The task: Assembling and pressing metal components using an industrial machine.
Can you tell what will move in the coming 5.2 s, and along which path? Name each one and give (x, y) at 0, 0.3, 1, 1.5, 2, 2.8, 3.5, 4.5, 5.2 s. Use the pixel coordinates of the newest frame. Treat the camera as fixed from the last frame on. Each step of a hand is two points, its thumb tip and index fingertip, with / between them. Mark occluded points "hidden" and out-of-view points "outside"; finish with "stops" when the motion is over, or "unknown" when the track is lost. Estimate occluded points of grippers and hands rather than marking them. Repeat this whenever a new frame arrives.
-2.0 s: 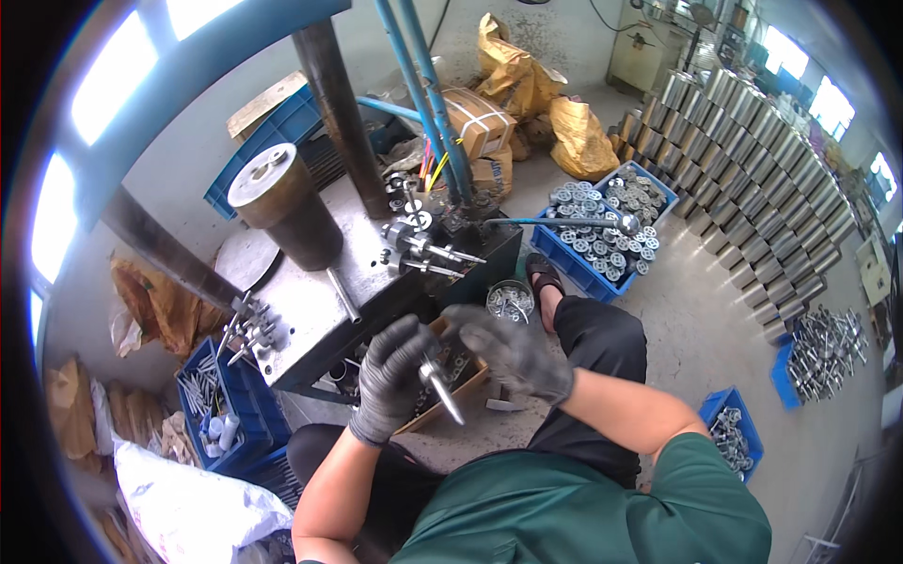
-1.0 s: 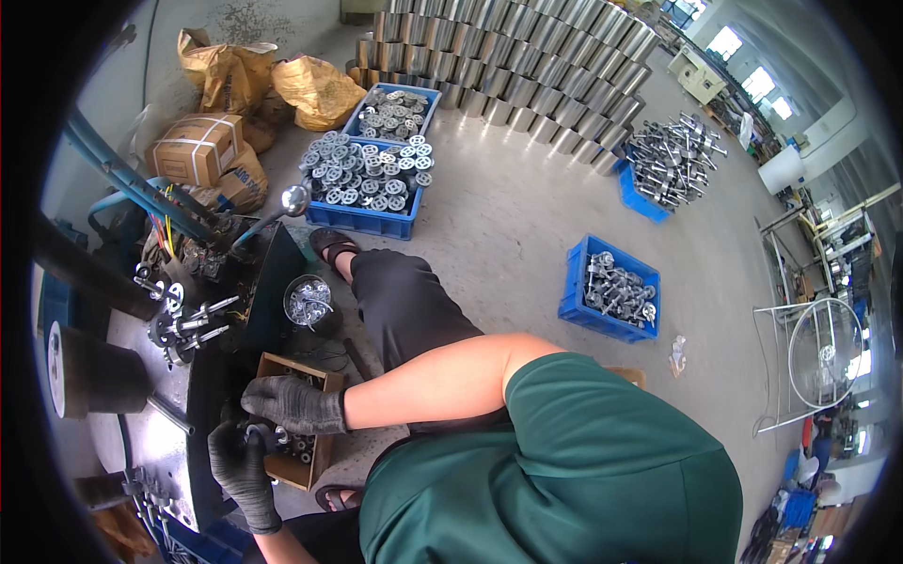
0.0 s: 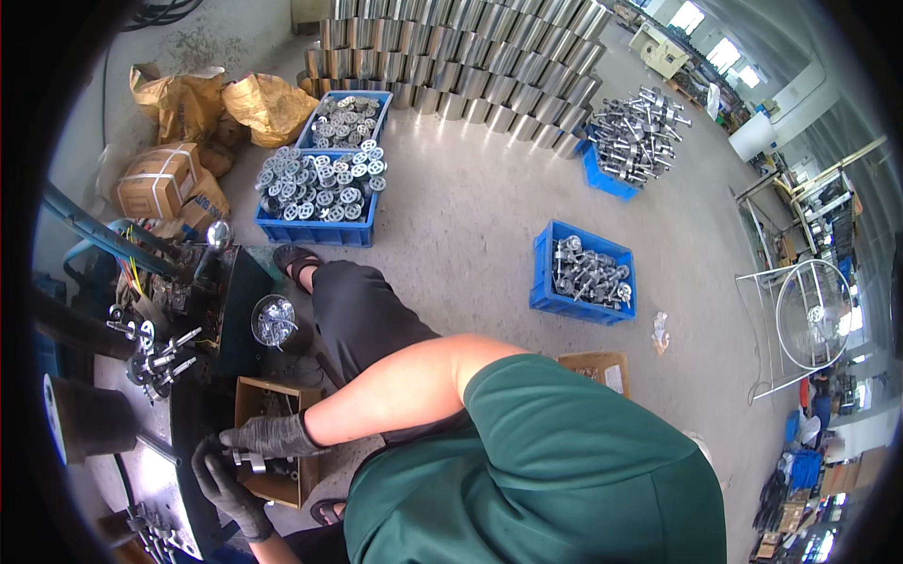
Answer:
steel shaft with rotor disc: (250, 460) (222, 397) (524, 307) (614, 272) hidden hidden hidden hidden hidden
steel shaft with rotor disc: hidden hidden hidden hidden hidden (141, 515) (129, 504) (132, 460) (141, 465)
left hand: (209, 454)/(204, 440) (227, 445)/(221, 437) (283, 454)/(280, 443) (300, 448)/(297, 438) (249, 471)/(240, 458) (150, 543)/(149, 532) (117, 504)/(111, 492) (145, 470)/(140, 462) (151, 468)/(140, 460)
right hand: (222, 434)/(242, 459) (219, 419)/(224, 416) (542, 285)/(539, 289) (611, 264)/(613, 264) (424, 256)/(421, 255) (309, 392)/(301, 385) (288, 395)/(282, 387) (297, 454)/(296, 446) (291, 444)/(292, 439)

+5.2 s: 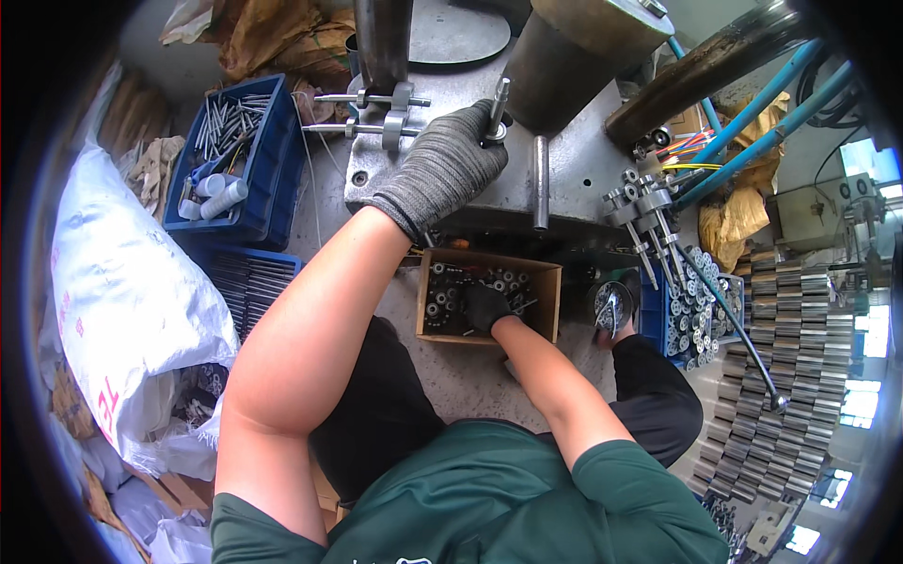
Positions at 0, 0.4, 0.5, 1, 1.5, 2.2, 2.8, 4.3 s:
steel shaft with rotor disc: (495, 124) (497, 125) (492, 125) (501, 132) (494, 132) (459, 136) outside outside
small metal bushing: hidden (489, 287) (532, 243) (649, 4) (644, 4) (665, 5) (665, 5) hidden
left hand: (497, 148)/(498, 122) (492, 145)/(491, 122) (492, 149)/(486, 125) (500, 153)/(488, 147) (496, 161)/(486, 144) (471, 163)/(463, 143) outside outside
right hand: (462, 300)/(462, 297) (496, 289)/(490, 274) (539, 254)/(534, 238) (651, 6)/(657, 2) (646, 0)/(652, 2) (572, 355)/(581, 350) (541, 380)/(551, 368) (749, 384)/(767, 347)

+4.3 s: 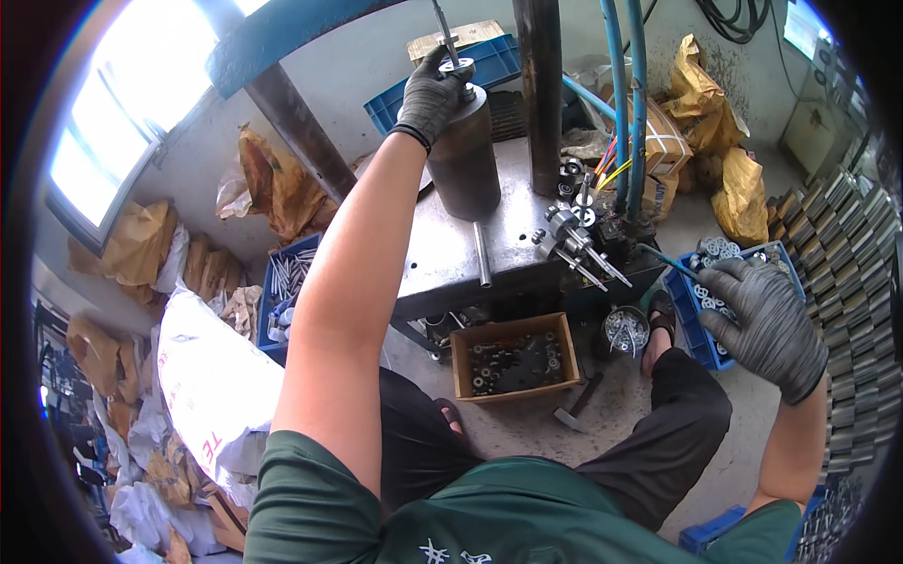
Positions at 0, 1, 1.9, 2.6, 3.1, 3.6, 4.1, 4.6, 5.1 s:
blue press lever with ball knob: (684, 271) (690, 292) (686, 296) (690, 298) (690, 298) (702, 247) (702, 246) (689, 288) (688, 292)
left hand: (475, 69)/(457, 48) (485, 70)/(465, 51) (470, 68)/(460, 65) stops
right hand: (706, 327)/(707, 280) (717, 365)/(715, 354) (704, 375)/(701, 359) (709, 371)/(702, 355) (712, 369)/(705, 351) (747, 190)/(742, 167) (739, 189)/(738, 166) (718, 352)/(711, 330) (716, 364)/(712, 347)

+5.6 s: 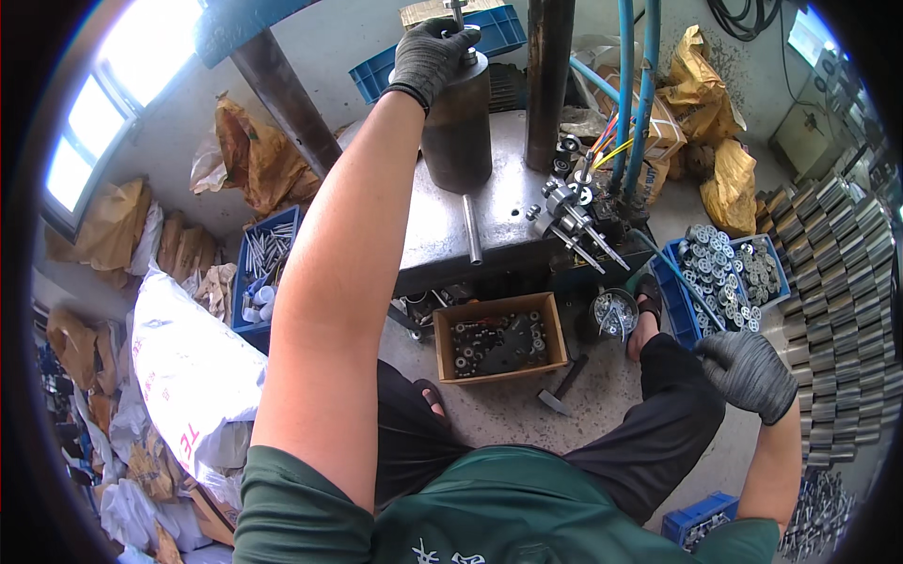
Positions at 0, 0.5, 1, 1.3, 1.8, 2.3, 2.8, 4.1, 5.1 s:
steel shaft with rotor disc: (460, 28) (460, 27) (485, 55) (558, 322) (562, 368) (523, 321) (548, 348) (722, 386) (723, 536)
blue press lever with ball knob: (683, 282) (696, 241) (690, 191) (669, 252) (706, 271) stops
left hand: (481, 35)/(461, 30) (481, 39)/(462, 28) (504, 86)/(491, 50) (541, 323)/(560, 289) (555, 360)/(573, 328) (528, 334)/(537, 297) (552, 361)/(560, 323) (503, 320)/(503, 313) (513, 372)/(520, 366)
right hand: (712, 362)/(704, 346) (752, 213)/(750, 194) (724, 106)/(723, 95) (696, 298)/(697, 275) (589, 321)/(548, 332) (596, 348)/(576, 327) (584, 325)/(560, 313) (735, 390)/(714, 366) (718, 528)/(718, 528)

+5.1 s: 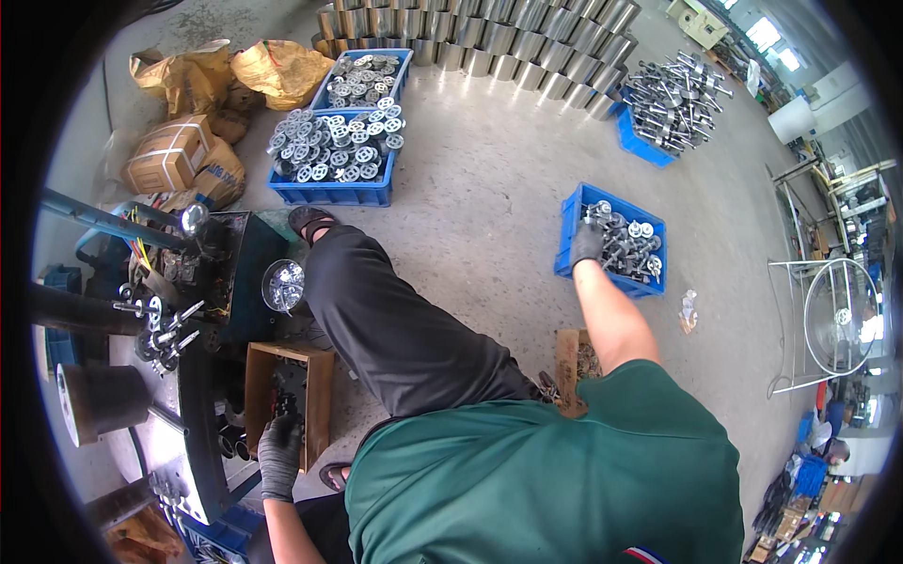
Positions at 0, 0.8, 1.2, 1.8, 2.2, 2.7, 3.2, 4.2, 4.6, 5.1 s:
steel shaft with rotor disc: (174, 528) (174, 528) (178, 517) (153, 502) (148, 485) (141, 478) (145, 487) (152, 492) (147, 492) (143, 479)
dark half-round metal plate: hidden (292, 412) (292, 412) (292, 412) (292, 412) (292, 412) (299, 407) (263, 344) (256, 365) (256, 365)
left hand: (295, 430)/(292, 421) (161, 523)/(160, 520) (179, 534)/(182, 531) (145, 478)/(149, 478) (141, 457)/(145, 453) (138, 458)/(138, 452) (147, 469)/(138, 458) (149, 470)/(142, 463) (136, 465)/(134, 455) (147, 460)/(145, 458)
right hand: (581, 220)/(583, 220) (245, 407)/(226, 410) (299, 420)/(294, 414) (310, 389)/(303, 383) (297, 391)/(294, 383) (290, 397)/(283, 391) (293, 398)/(287, 391) (264, 330)/(260, 325) (271, 421)/(259, 417) (308, 456)/(300, 446)

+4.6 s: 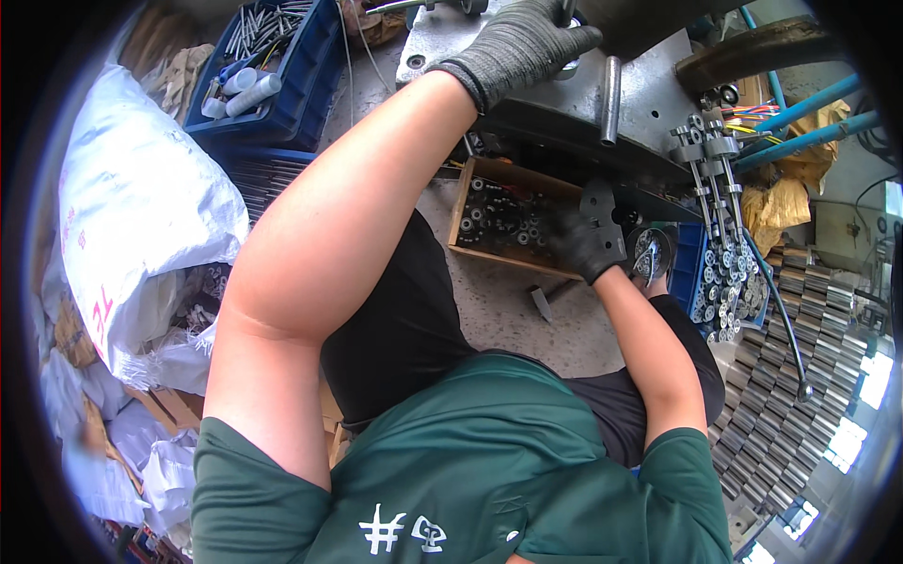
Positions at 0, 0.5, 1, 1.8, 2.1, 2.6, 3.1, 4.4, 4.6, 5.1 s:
steel shaft with rotor disc: (564, 20) (573, 26) (548, 38) (566, 35) (580, 45) (561, 54) (553, 56) hidden hidden hidden
small metal bushing: hidden hidden hidden (638, 153) outside outside hidden hidden hidden hidden
left hand: (609, 33)/(596, 20) (595, 51)/(574, 32) (561, 61)/(554, 31) (585, 57)/(568, 37) (586, 69)/(573, 45) (575, 84)/(556, 72) (569, 103)/(564, 69) unknown
right hand: (542, 227)/(544, 207) (457, 230)/(461, 214) (453, 230)/(456, 223) (642, 168)/(636, 157) outside outside (751, 0)/outside (572, 316)/(565, 286) (569, 337)/(571, 317) (675, 373)/(680, 347)

